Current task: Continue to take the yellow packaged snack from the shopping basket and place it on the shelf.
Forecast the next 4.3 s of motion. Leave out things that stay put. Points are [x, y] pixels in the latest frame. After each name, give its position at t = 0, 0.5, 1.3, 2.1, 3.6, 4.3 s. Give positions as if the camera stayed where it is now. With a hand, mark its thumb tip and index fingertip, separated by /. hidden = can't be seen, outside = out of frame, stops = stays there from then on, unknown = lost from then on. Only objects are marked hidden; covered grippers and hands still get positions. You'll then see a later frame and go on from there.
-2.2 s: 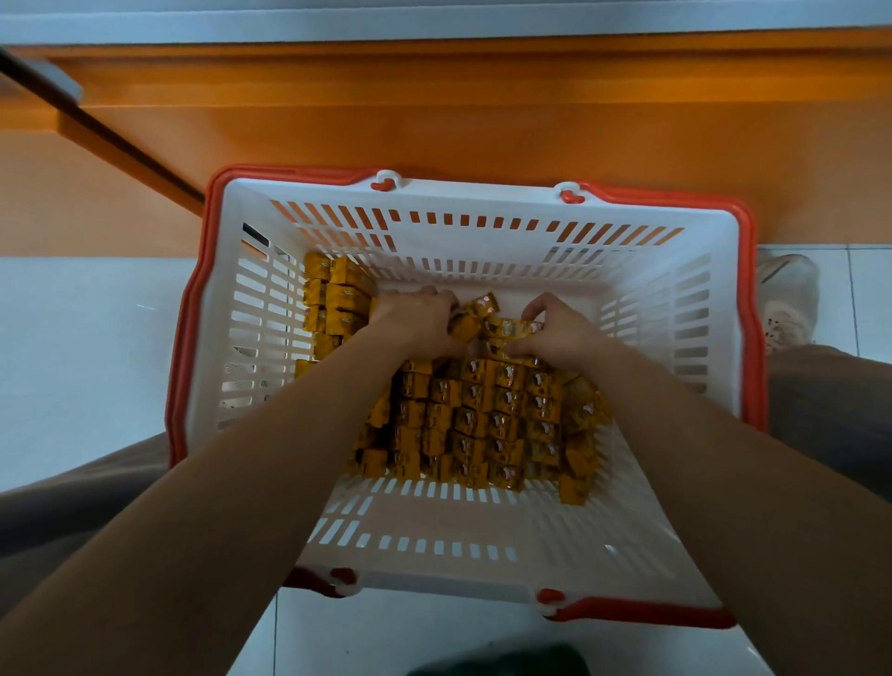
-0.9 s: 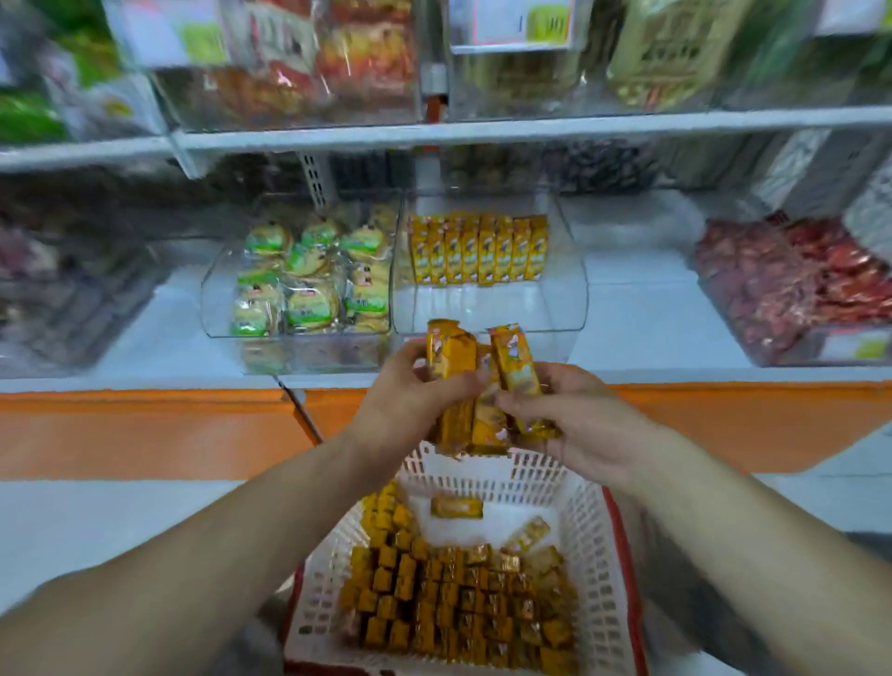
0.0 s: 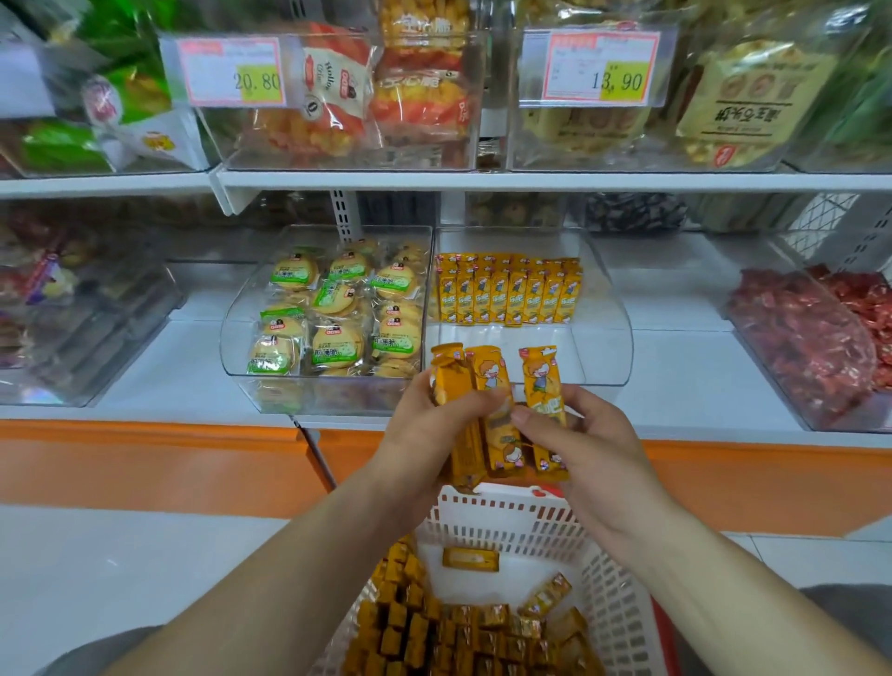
yellow snack pack: [544, 404] [534, 397] [453, 308] [445, 302] stops
yellow snack pack: [498, 411] [468, 396] [385, 353] [448, 369] [466, 304] [466, 304]
yellow snack pack: [446, 355] [424, 332] [333, 288] [400, 312] [415, 312] [485, 347]
yellow snack pack: [460, 421] [431, 401] [346, 353] [411, 378] [393, 367] [419, 389]
left hand: [504, 395]/[500, 378] [479, 381]/[459, 357] [382, 330]/[361, 300] [450, 351]/[438, 343] [423, 334]/[413, 332] [454, 360]/[449, 342]
right hand: [509, 415]/[518, 384] [519, 367]/[502, 381] [454, 304]/[456, 295] [435, 380]/[440, 310] [481, 310]/[487, 278] [500, 348]/[507, 337]

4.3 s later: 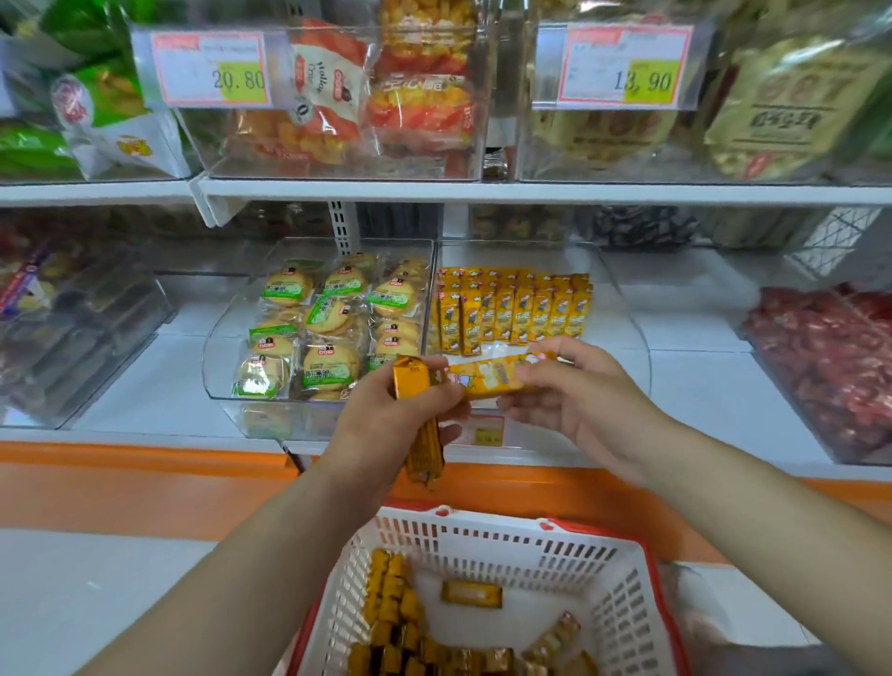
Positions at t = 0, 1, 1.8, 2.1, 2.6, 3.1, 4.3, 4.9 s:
yellow snack pack: [492, 375] [500, 312] [489, 321] stops
yellow snack pack: [418, 418] [378, 367] [397, 386] [447, 405] [478, 407] [477, 393] [505, 325] [516, 332]
left hand: [457, 387]/[452, 367] [400, 362]/[400, 349] [433, 367]/[409, 347] [491, 415]/[460, 348] [502, 414]/[470, 371] [490, 407]/[471, 373] [448, 400]/[416, 371] [443, 579]/[437, 557]
right hand: [508, 375]/[516, 362] [500, 318]/[512, 279] [501, 311]/[521, 301] [471, 368]/[474, 370] [502, 405]/[501, 394] [489, 369]/[486, 332] [512, 317]/[529, 304] [504, 541]/[505, 518]

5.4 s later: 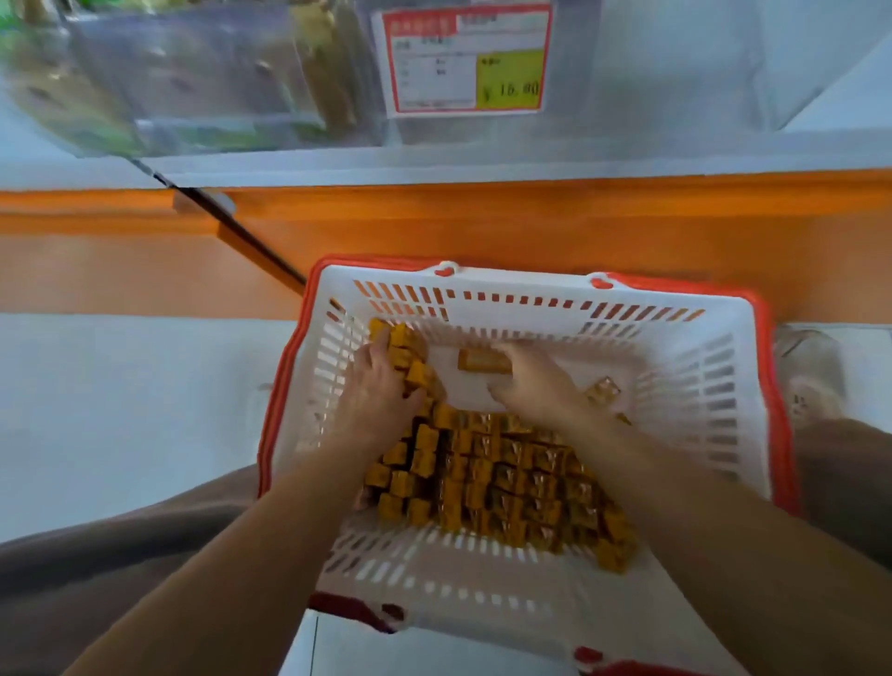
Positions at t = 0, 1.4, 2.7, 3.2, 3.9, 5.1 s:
yellow snack pack: hidden hidden hidden [745, 169] [772, 28] hidden
yellow snack pack: hidden hidden [510, 194] outside [443, 36] outside
yellow snack pack: hidden hidden hidden hidden [361, 10] outside
left hand: [420, 392]/[378, 332] [446, 396]/[441, 370] unknown
right hand: [486, 388]/[484, 344] [485, 396]/[497, 384] unknown

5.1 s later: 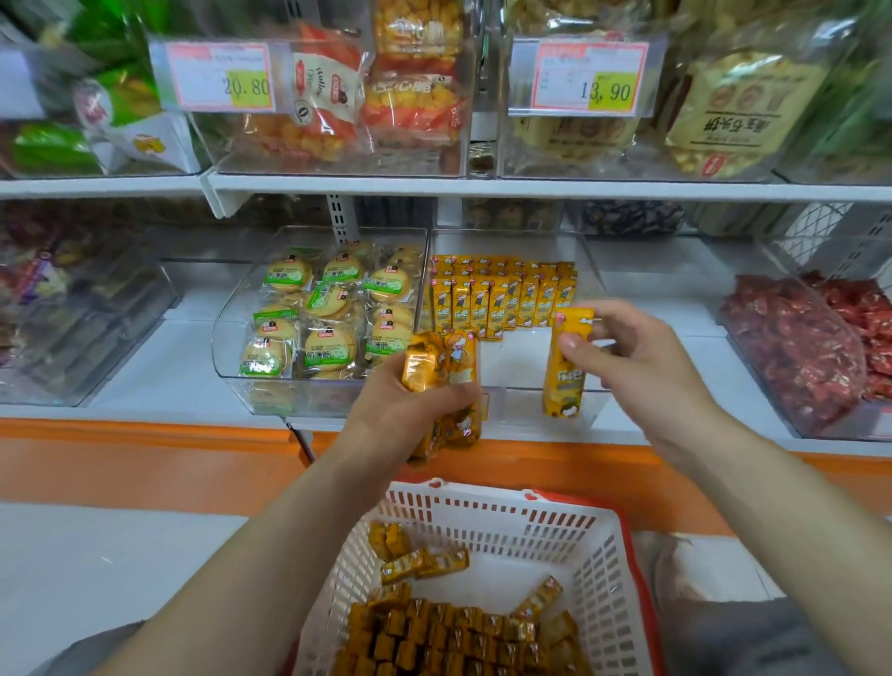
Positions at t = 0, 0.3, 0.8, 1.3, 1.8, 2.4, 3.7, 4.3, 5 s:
yellow snack pack: [567, 362] [537, 295] [514, 308] stops
yellow snack pack: [463, 386] [427, 355] [430, 346] [452, 355] [536, 373] [546, 300] [535, 303] stops
yellow snack pack: [436, 390] [404, 347] [407, 344] [430, 352] [476, 373] [457, 362] [482, 373] [522, 370] [539, 376]
yellow snack pack: [420, 383] [389, 353] [393, 347] [415, 356] [447, 376] [425, 373] [445, 384] [455, 408] [451, 381]
left hand: [479, 385]/[458, 361] [445, 353]/[425, 332] [440, 342]/[421, 326] [466, 354]/[447, 335] [494, 372]/[487, 369] [460, 349]/[464, 343] [489, 362]/[495, 358] [502, 383]/[498, 377] [482, 357]/[451, 331]
right hand: [561, 336]/[562, 314] [535, 284]/[538, 266] [516, 298]/[525, 281] [512, 311]/[511, 300] [540, 339]/[537, 321] [552, 294]/[550, 271] [506, 343]/[489, 317] [544, 368]/[529, 321] [543, 390]/[525, 333]

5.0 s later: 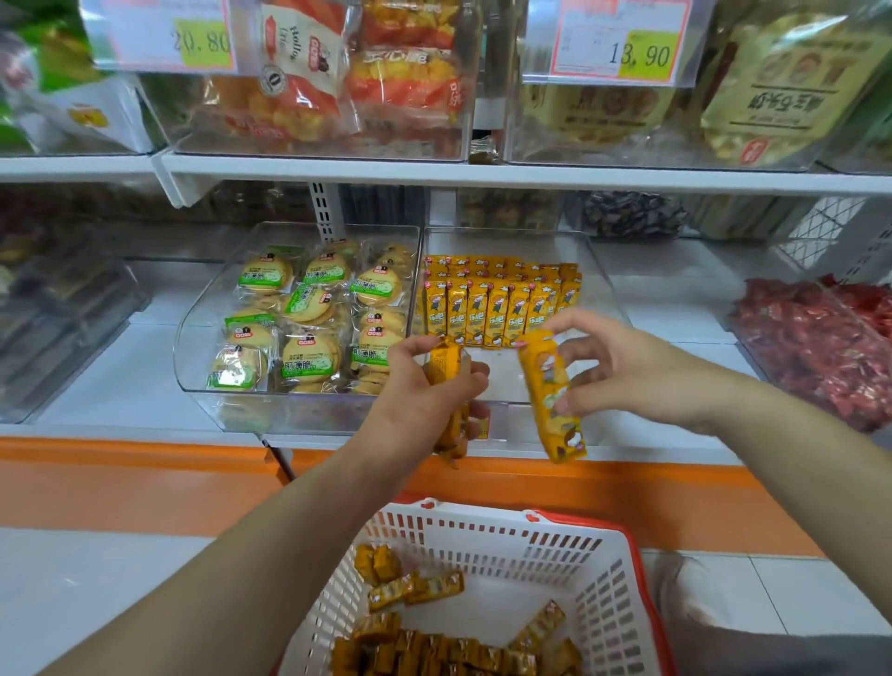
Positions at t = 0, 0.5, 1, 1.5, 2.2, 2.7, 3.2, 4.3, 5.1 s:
yellow snack pack: [552, 396] [564, 298] [562, 315] [579, 317] stops
yellow snack pack: [449, 399] [440, 381] [450, 372] [515, 385] [594, 394] [599, 276] [563, 286] [567, 322] [567, 322]
left hand: [485, 372]/[449, 342] [461, 354]/[453, 328] [462, 351]/[457, 332] [533, 397]/[509, 352] [590, 383]/[573, 352] [540, 319]/[533, 273] [531, 307]/[526, 280] [491, 506]/[489, 494] [407, 599]/[410, 569]
right hand: [556, 411]/[534, 345] [567, 299]/[568, 274] [559, 314]/[565, 278] [527, 360]/[520, 344] [585, 372]/[572, 331] [603, 273]/[607, 243] [565, 279]/[562, 256] [549, 477]/[549, 456] [527, 637]/[533, 624]

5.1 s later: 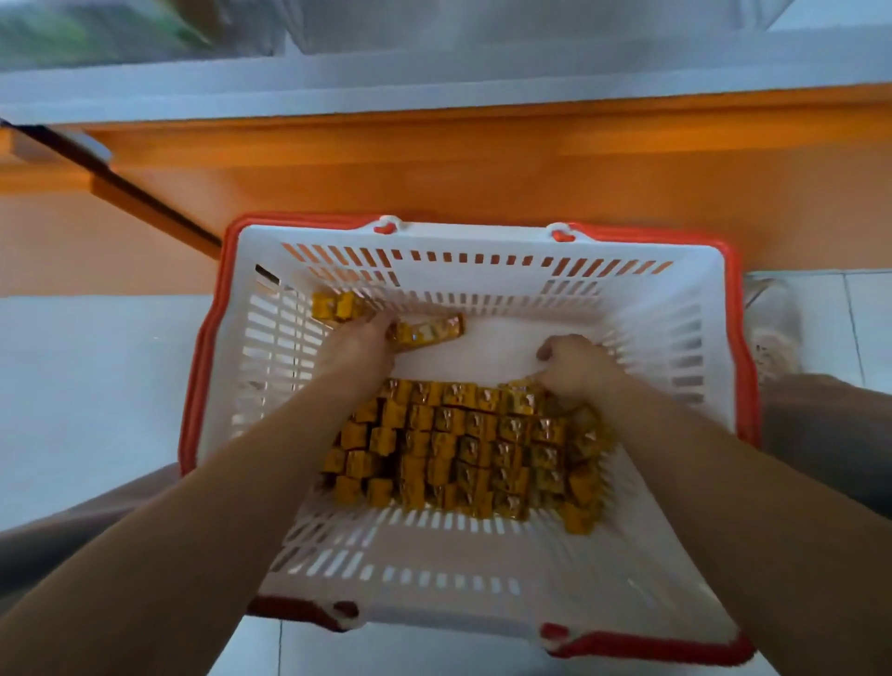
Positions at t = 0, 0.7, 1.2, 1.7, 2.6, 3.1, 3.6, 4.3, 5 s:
yellow snack pack: hidden hidden [542, 403] [528, 331] hidden hidden hidden hidden outside
bunch of yellow snack packs: [411, 332] [457, 347] [484, 362] [449, 331] hidden hidden hidden hidden hidden
left hand: [389, 350]/[392, 318] [463, 374]/[441, 336] [495, 385]/[475, 352] [485, 331]/[460, 341] unknown
right hand: [537, 379]/[544, 364] [522, 395]/[530, 409] [524, 375]/[516, 374] [541, 326]/[522, 319] unknown

